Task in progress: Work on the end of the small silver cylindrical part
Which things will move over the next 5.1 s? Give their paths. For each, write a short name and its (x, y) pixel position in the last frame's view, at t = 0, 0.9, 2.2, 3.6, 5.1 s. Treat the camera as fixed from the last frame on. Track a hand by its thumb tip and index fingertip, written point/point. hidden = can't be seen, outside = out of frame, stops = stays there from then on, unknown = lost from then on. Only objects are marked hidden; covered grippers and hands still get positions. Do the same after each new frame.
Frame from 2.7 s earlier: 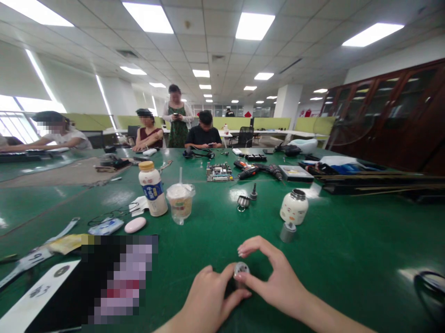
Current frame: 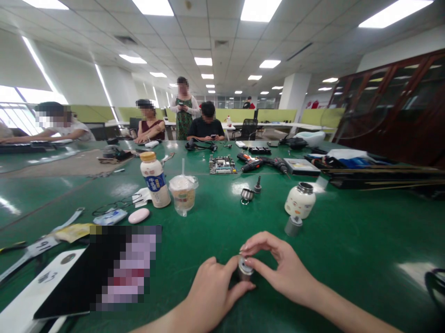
tiny metal screw: hidden (251, 234) hidden (249, 254) (254, 247)
right hand: (247, 259)/(244, 251) (253, 236)/(256, 232) (246, 262)/(244, 250) (249, 254)/(250, 252) (254, 248)/(254, 249)

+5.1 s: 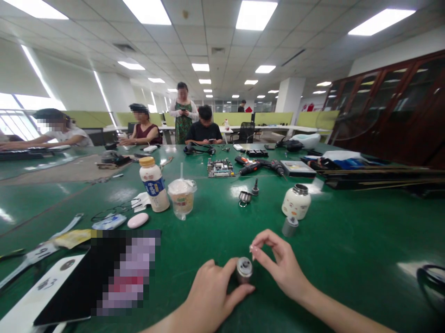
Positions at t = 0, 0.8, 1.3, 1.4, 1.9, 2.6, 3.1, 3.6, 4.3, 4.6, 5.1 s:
small silver cylindrical motor: (244, 270) (245, 270) (243, 270) (243, 270) (246, 272) (244, 269) (243, 272) (244, 271) (256, 271) stops
tiny metal screw: (251, 248) (234, 243) (228, 249) (234, 246) hidden hidden (232, 244) (232, 258) hidden hidden hidden
left hand: (250, 288)/(243, 265) (231, 244)/(234, 244) (227, 250)/(228, 247) (231, 249)/(234, 246) (245, 264)/(251, 261) (248, 268)/(249, 260) (230, 246)/(233, 246) (230, 258)/(229, 256) (264, 263)/(265, 263) (258, 264)/(260, 265) (259, 266)/(265, 258)
right hand: (251, 249)/(252, 249) (242, 285)/(238, 265) (241, 285)/(238, 265) (240, 286)/(239, 266) (239, 283)/(242, 269) (241, 283)/(242, 270) (239, 288)/(240, 267) (239, 287)/(239, 268) (257, 283)/(254, 271) stops

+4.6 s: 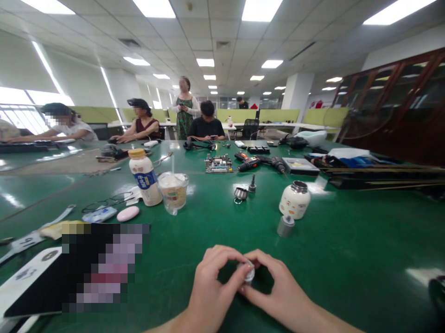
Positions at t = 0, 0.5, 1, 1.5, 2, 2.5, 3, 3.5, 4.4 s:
left hand: (246, 265)/(247, 266) (246, 268)/(253, 260) (244, 258)/(248, 259) (233, 252)/(233, 242) (252, 264)/(256, 262) (249, 267)/(266, 265) (242, 271)/(260, 253) (243, 260)/(255, 255) (247, 268)/(253, 247)

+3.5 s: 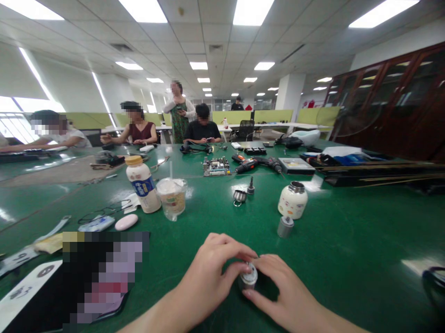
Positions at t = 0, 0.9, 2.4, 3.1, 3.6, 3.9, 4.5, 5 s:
tiny metal screw: hidden hidden hidden (247, 251) (234, 247) hidden hidden hidden
left hand: (245, 264)/(257, 259) (249, 271)/(254, 251) (250, 279)/(254, 241) (242, 252)/(239, 240) (236, 251)/(228, 231) (258, 275)/(250, 245) (248, 273)/(250, 240) (252, 274)/(246, 230)

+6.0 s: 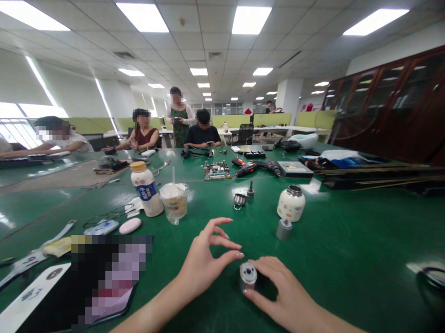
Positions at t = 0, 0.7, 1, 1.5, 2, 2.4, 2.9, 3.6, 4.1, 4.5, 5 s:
tiny metal screw: (243, 252) (245, 251) (247, 251) (232, 247) (237, 249) (241, 252) (248, 255) (236, 248) stops
left hand: (242, 254)/(233, 223) (249, 273)/(246, 235) (242, 253)/(238, 227) (233, 250)/(229, 231) (251, 273)/(252, 249) (249, 271)/(248, 245) (243, 254)/(235, 227) (236, 251)/(229, 231) (247, 272)/(250, 252) (249, 270)/(247, 246) (234, 250)/(230, 231)
right hand: (247, 292)/(242, 272) (248, 292)/(243, 274) (248, 292)/(243, 274) (248, 292)/(243, 272) (248, 291)/(247, 280) (248, 292)/(244, 276) (247, 293)/(243, 274) (248, 292)/(243, 272) (248, 291)/(245, 277) (247, 291)/(243, 276) (248, 292)/(243, 273)

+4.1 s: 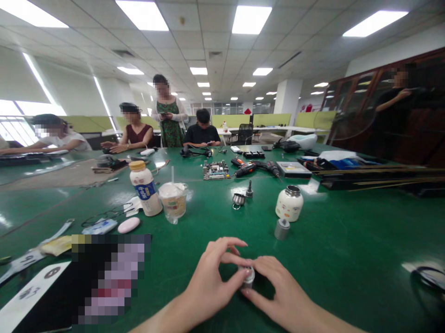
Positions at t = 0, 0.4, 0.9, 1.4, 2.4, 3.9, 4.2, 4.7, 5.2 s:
small silver cylindrical motor: (248, 277) (247, 276) (246, 276) (246, 277) (247, 277) (243, 262) (239, 263) (245, 270) (244, 275)
left hand: (245, 271)/(248, 251) (246, 268)/(245, 245) (233, 249)/(229, 231) (239, 254)/(233, 234) (246, 265)/(243, 248) (234, 265)/(235, 250) (236, 267)/(237, 252) (240, 263)/(243, 255) (230, 258)/(234, 249)
right hand: (246, 290)/(242, 276) (245, 289)/(241, 274) (246, 290)/(241, 272) (246, 292)/(241, 272) (245, 290)/(241, 273) (243, 274)/(241, 265) (242, 281)/(240, 269) (243, 282)/(243, 276) (243, 290)/(241, 274)

